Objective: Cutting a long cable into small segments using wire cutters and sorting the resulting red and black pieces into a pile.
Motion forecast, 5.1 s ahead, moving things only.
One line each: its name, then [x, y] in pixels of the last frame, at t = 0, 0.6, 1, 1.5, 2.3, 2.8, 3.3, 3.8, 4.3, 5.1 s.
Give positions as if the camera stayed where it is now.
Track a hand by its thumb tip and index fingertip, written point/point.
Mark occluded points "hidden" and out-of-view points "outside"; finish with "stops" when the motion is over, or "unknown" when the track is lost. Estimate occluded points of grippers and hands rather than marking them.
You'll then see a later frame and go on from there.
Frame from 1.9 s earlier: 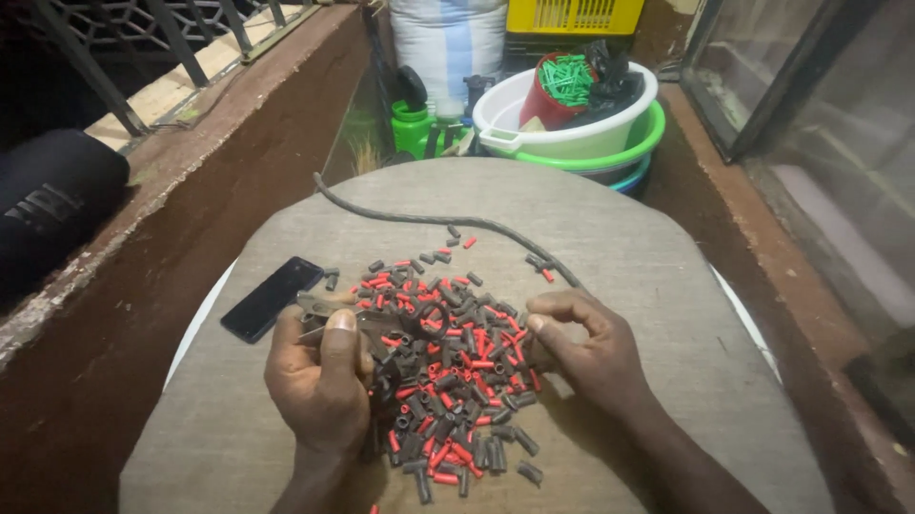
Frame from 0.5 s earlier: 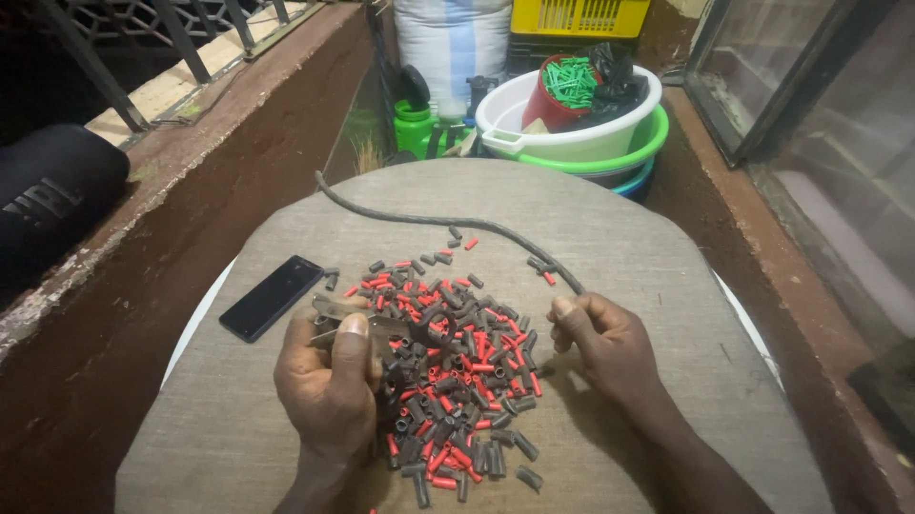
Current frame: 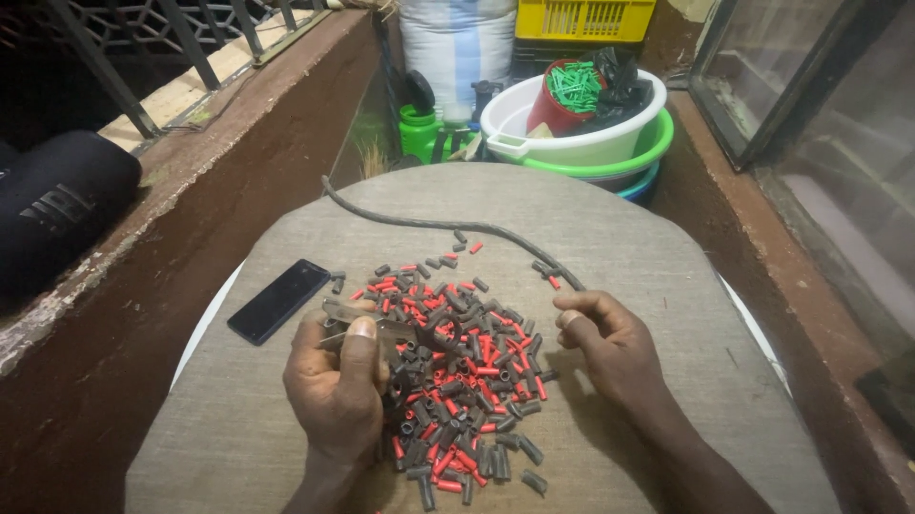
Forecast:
left hand: [363, 322]/[372, 313] [364, 321]/[373, 334] [365, 323]/[375, 321] [369, 323]/[376, 331] [371, 322]/[379, 332] stops
right hand: [566, 316]/[553, 309] [574, 328]/[581, 324] [570, 321]/[575, 321] [576, 337]/[586, 337] [576, 336]/[558, 325] [572, 338]/[553, 324] [558, 337]/[563, 337] [560, 336]/[570, 335] [559, 334]/[570, 332] [547, 345]/[554, 339]

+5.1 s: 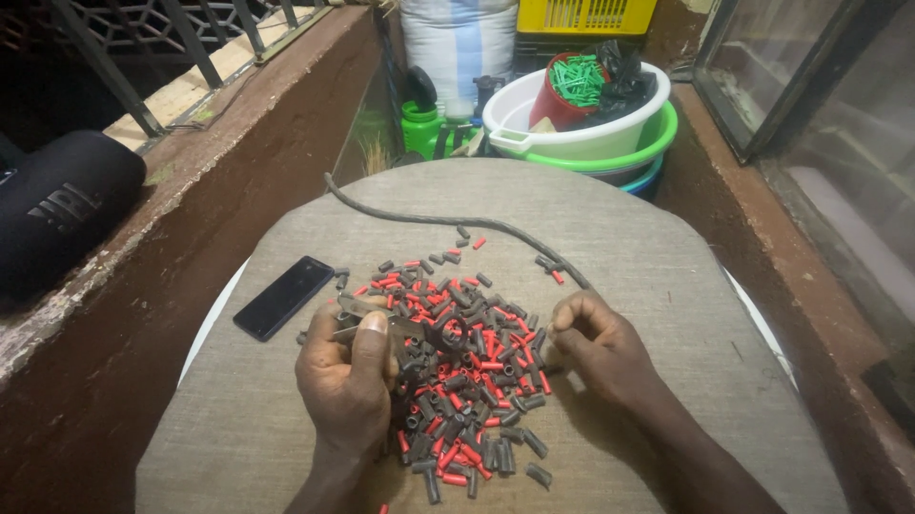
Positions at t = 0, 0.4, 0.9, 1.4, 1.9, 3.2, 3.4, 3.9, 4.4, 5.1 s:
right hand: [549, 339]/[557, 333] [549, 340]/[555, 335] [547, 334]/[554, 335] [531, 359]/[543, 356] [534, 344]/[541, 347] [537, 365]/[545, 357] stops

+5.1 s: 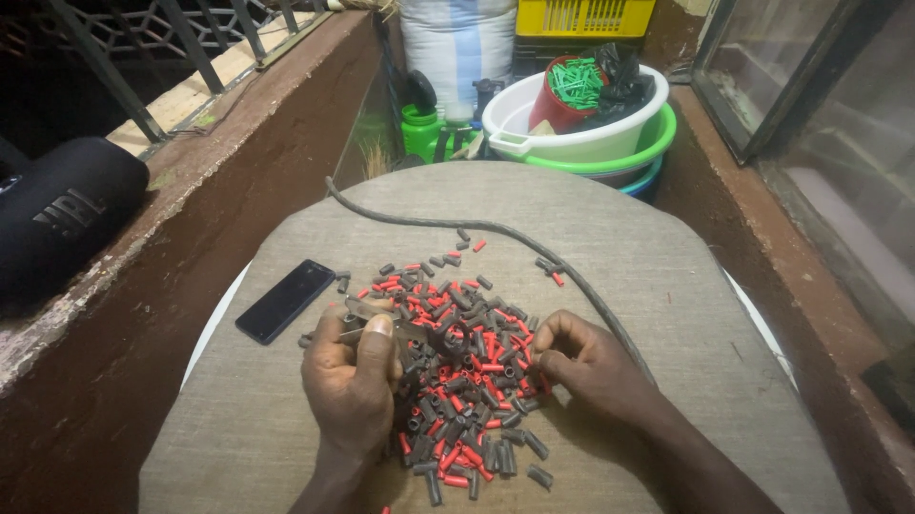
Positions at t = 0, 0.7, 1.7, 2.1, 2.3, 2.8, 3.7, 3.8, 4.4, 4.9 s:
left hand: [381, 320]/[391, 322] [384, 318]/[390, 335] [393, 321]/[401, 320] [393, 322]/[404, 320] stops

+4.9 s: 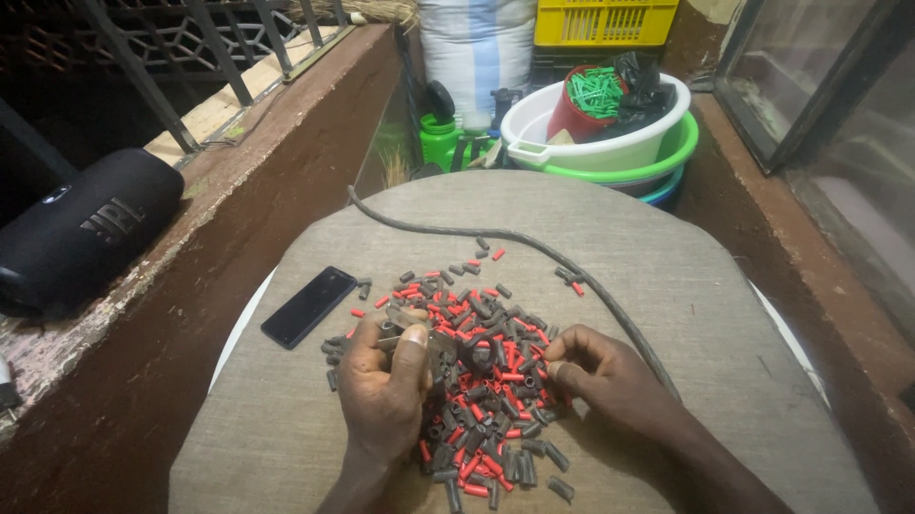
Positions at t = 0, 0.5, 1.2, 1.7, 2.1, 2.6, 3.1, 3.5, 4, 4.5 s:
metal wire cutters: [436, 344] [436, 344] [439, 346] [439, 345] [440, 345] [442, 345] [444, 346] [445, 346] [450, 347] [459, 352]
short black cable piece: hidden hidden [392, 329] [392, 328] [394, 328] [397, 328] [396, 327] [397, 327] [402, 328] [413, 335]
left hand: [417, 330]/[428, 325] [418, 331]/[429, 323] [422, 332]/[433, 327] [421, 332]/[432, 326] [424, 332]/[434, 328] [429, 332]/[433, 339] [430, 332]/[431, 339] [430, 330]/[434, 334] [435, 332]/[437, 334] [446, 343]/[448, 348]
right hand: [551, 373]/[549, 370] [549, 374]/[550, 373] [553, 370]/[551, 373] [552, 379]/[550, 380] [549, 375]/[548, 374] [549, 378]/[549, 383] [545, 377]/[545, 383] [545, 374]/[544, 381] [531, 383]/[530, 394] [495, 410]/[499, 385]

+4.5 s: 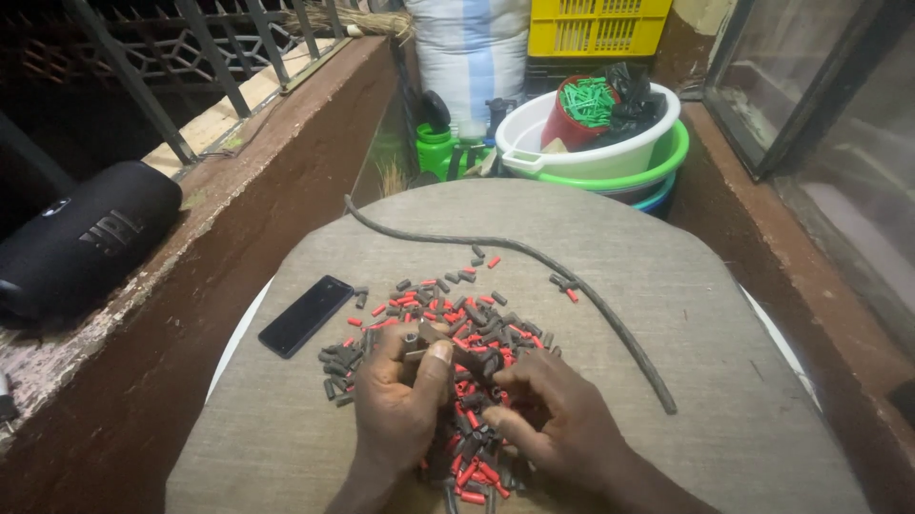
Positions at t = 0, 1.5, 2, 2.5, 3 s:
metal wire cutters: [457, 357] [476, 377] [485, 381] [496, 389] [556, 384]
short black cable piece: [412, 341] [432, 369] [435, 374] [453, 375] [452, 357]
left hand: [444, 348]/[447, 354] [465, 375]/[465, 351] [473, 381]/[469, 353] [481, 404]/[480, 338] [464, 375]/[469, 311]
right hand: [493, 415]/[498, 390] [482, 419]/[491, 352] [485, 431]/[488, 354] [479, 424]/[494, 376] [522, 391]/[526, 331]

